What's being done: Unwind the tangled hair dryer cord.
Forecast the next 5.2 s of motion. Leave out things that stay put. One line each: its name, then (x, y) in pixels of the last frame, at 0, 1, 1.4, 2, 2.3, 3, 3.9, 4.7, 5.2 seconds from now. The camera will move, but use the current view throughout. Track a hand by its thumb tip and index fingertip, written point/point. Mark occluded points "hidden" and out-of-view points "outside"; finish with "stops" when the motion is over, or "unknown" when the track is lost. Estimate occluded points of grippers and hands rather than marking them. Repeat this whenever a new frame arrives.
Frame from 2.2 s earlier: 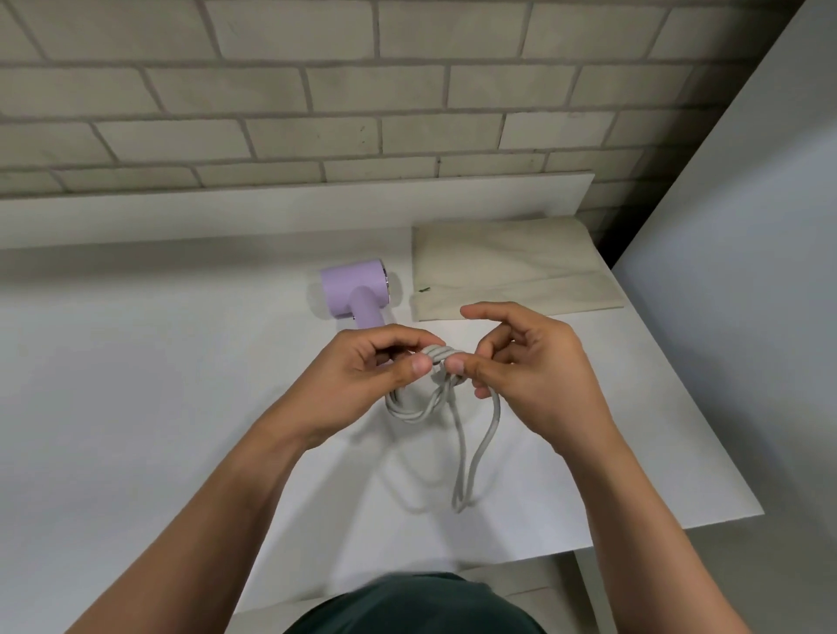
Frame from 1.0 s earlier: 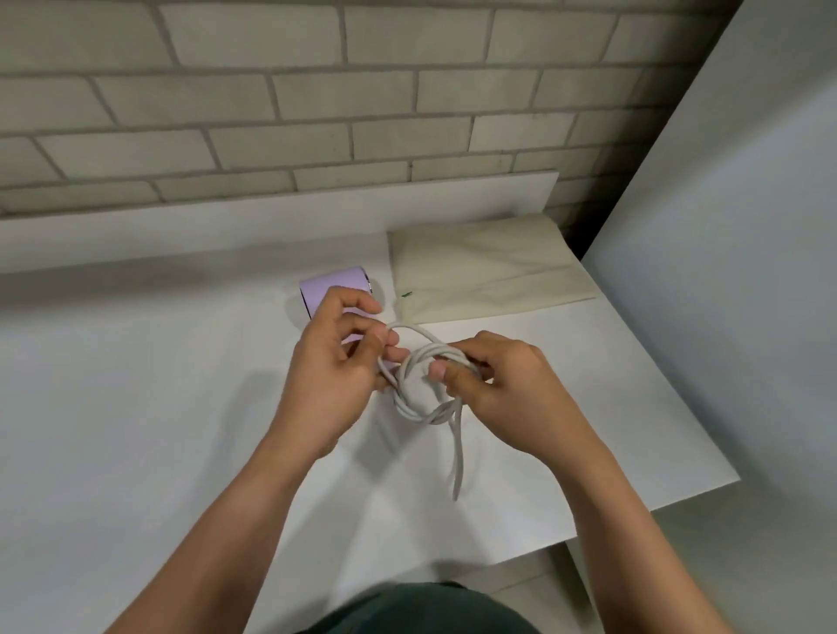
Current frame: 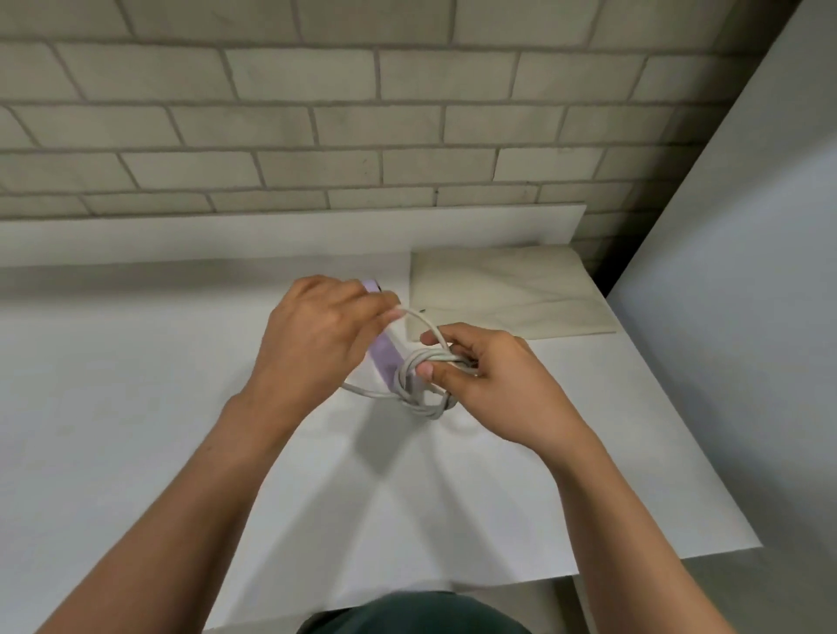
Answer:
purple hair dryer with grey cord: (407, 370) (420, 355) (424, 338) (425, 355) (421, 361) (437, 372) (439, 357) (417, 372) (399, 353)
left hand: (388, 307)/(388, 306) (420, 306)/(409, 235) (404, 276)/(396, 275) (417, 314)/(416, 312) (375, 305)/(379, 306) (321, 386)/(334, 392) (443, 488)/(445, 467) (415, 380)/(426, 382) (393, 365)/(398, 355)
right hand: (426, 365)/(424, 360) (444, 343)/(441, 358) (447, 325)/(442, 321) (448, 343)/(446, 353) (444, 350)/(430, 333) (453, 360)/(443, 353) (480, 309)/(469, 308) (452, 376)/(416, 322) (436, 349)/(423, 340)

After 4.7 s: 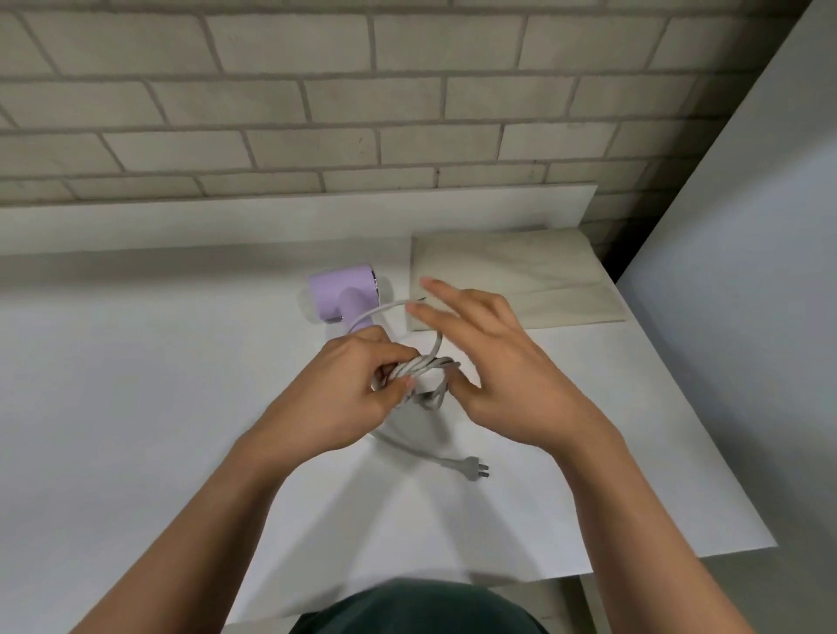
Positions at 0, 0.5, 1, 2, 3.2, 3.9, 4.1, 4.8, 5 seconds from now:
purple hair dryer with grey cord: (413, 367) (393, 348) (394, 367) (402, 391) (384, 348) (377, 346) (374, 358) (388, 365) (381, 388)
left hand: (411, 376)/(424, 378) (388, 361)/(391, 351) (422, 380)/(419, 365) (392, 380)/(424, 391) (346, 312)/(363, 304) (339, 312)/(361, 295) (343, 344)/(357, 343) (340, 320)/(348, 331) (362, 284)/(362, 302)
right hand: (452, 371)/(412, 314) (434, 344)/(420, 333) (423, 365)/(412, 365) (422, 381)/(410, 359) (414, 370)/(416, 369) (405, 367)/(407, 361) (404, 380)/(413, 371) (431, 371)/(424, 374) (419, 390)/(410, 389)

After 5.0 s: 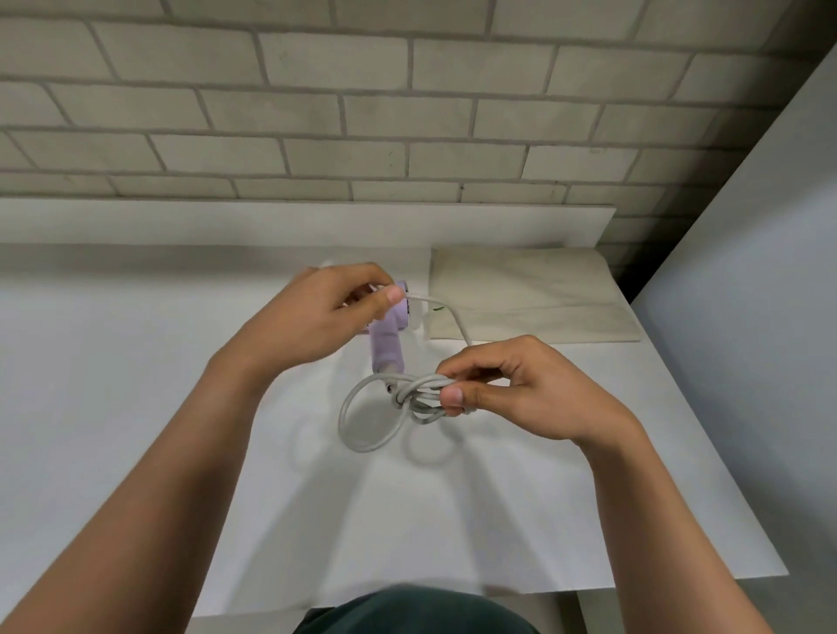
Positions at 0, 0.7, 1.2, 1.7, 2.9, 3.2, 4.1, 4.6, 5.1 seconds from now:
purple hair dryer with grey cord: (409, 388) (408, 383) (410, 350) (417, 342) (422, 358) (434, 357) (451, 352) (454, 336) (466, 340)
left hand: (396, 288)/(394, 305) (455, 386)/(465, 394) (433, 321)/(443, 336) (370, 299)/(383, 298) (391, 262)/(416, 225) (439, 319)/(449, 310) (447, 310)/(450, 309) (406, 279)/(421, 286) (344, 251)/(364, 262)
right hand: (447, 391)/(437, 391) (440, 390)/(431, 385) (458, 351)/(451, 354) (460, 341)/(460, 346) (431, 357)/(430, 363) (445, 352)/(437, 350) (475, 336)/(457, 336) (467, 390)/(468, 314) (515, 321)/(495, 315)

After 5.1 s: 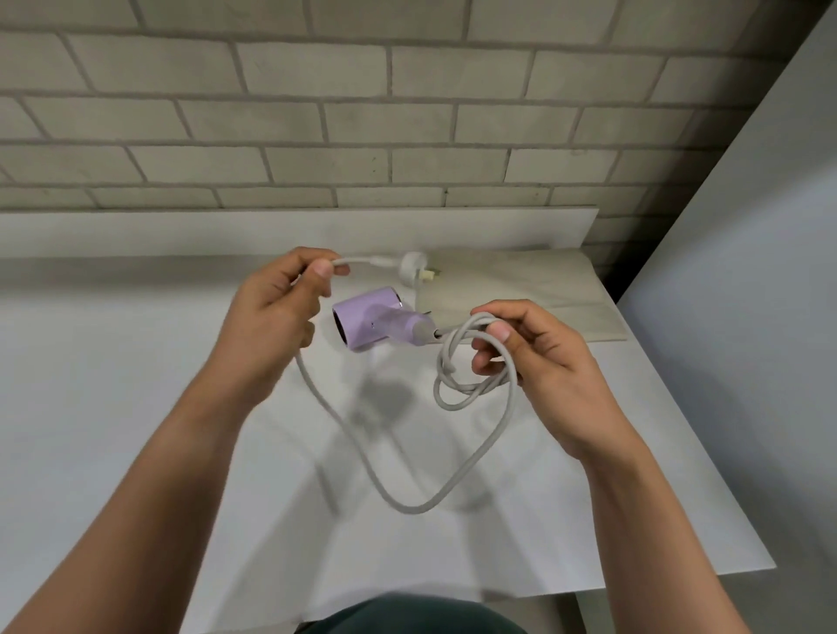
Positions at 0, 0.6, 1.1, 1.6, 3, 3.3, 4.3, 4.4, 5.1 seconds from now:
purple hair dryer with grey cord: (447, 345) (449, 337) (438, 341) (434, 354) (450, 352) (450, 374) (455, 399) (456, 390) (438, 374)
left hand: (323, 260)/(343, 271) (366, 421)/(376, 437) (400, 373)/(430, 348) (432, 409)/(440, 323) (455, 368)/(455, 338) (459, 383)/(473, 332) (442, 394)/(455, 382) (436, 382)/(452, 374) (445, 393)/(453, 361)
right hand: (496, 326)/(475, 320) (497, 313)/(476, 310) (485, 320)/(468, 318) (471, 322)/(465, 319) (543, 356)/(545, 339) (567, 303)/(548, 309) (462, 322)/(452, 336) (461, 325)/(450, 336) (465, 352)/(464, 357)

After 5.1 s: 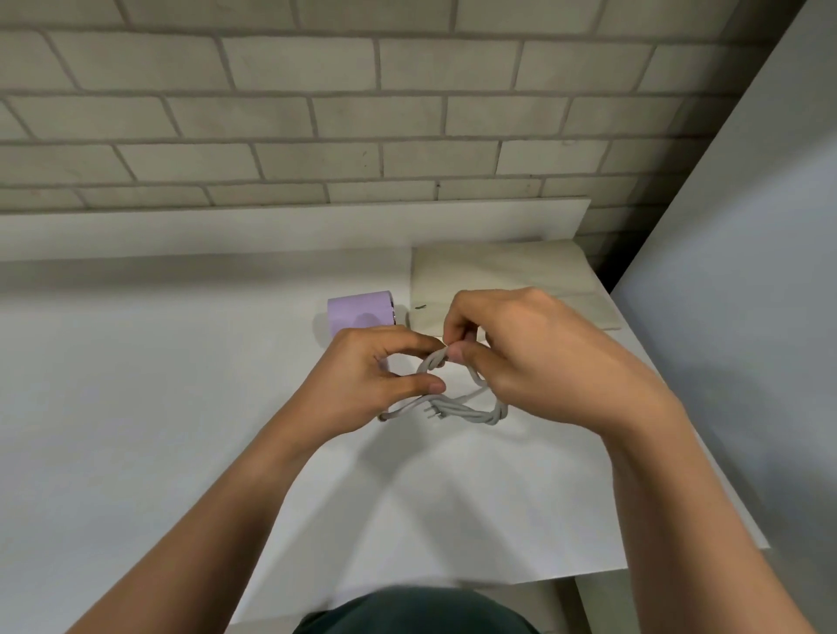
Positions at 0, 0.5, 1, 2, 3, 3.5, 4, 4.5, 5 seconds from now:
purple hair dryer with grey cord: (432, 363) (445, 342) (454, 365) (457, 375) (450, 365) (447, 365) (439, 369) (445, 356) (464, 367)
left hand: (439, 383)/(446, 351) (437, 358)/(455, 341) (457, 353)/(459, 371) (458, 371)/(459, 388) (455, 367)/(462, 371) (453, 374)/(455, 375) (457, 373)/(458, 377) (452, 369)/(452, 367) (457, 363)/(461, 364)
right hand: (457, 341)/(456, 345) (492, 277)/(460, 258) (500, 333)/(428, 300) (495, 309)/(457, 264) (522, 295)/(497, 244) (504, 265)/(501, 258) (458, 353)/(431, 350) (494, 279)/(491, 274) (498, 308)/(488, 307)

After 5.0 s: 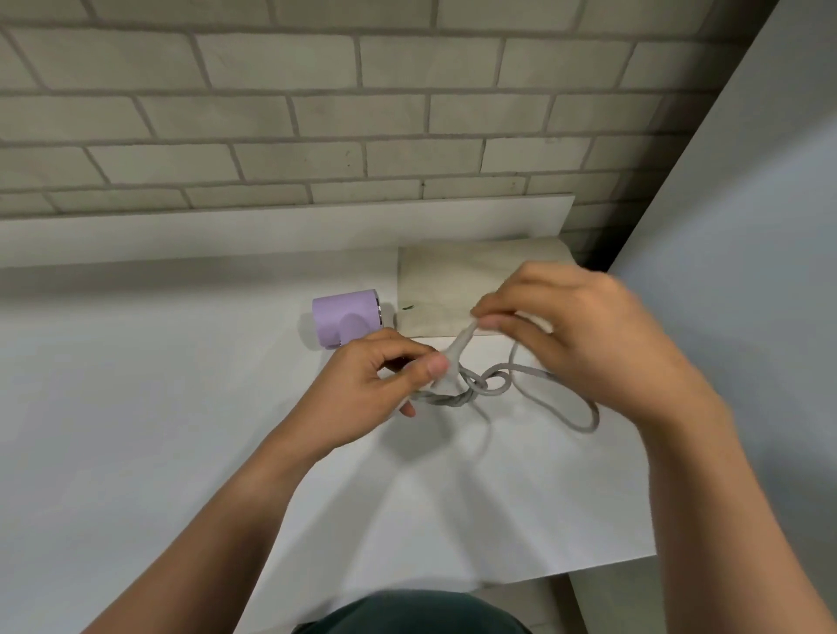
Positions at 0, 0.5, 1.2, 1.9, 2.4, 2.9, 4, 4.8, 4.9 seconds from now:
purple hair dryer with grey cord: (452, 371) (448, 395) (395, 319) (388, 314) (390, 335) (400, 347) (414, 359) (409, 376) (406, 375)
left hand: (446, 367)/(450, 368) (431, 382)/(429, 386) (420, 385)/(413, 365) (391, 324)/(395, 297) (420, 347)/(423, 342) (434, 367)/(442, 354) (399, 306)/(410, 314) (373, 300)/(377, 305) (391, 314)/(397, 277)
right hand: (486, 311)/(476, 309) (510, 369)/(500, 372) (442, 406)/(447, 356) (461, 355)/(455, 357) (454, 359)/(452, 366) (452, 365)/(449, 378) (446, 357)/(439, 363) (440, 369)/(429, 375) (438, 371)/(428, 375)

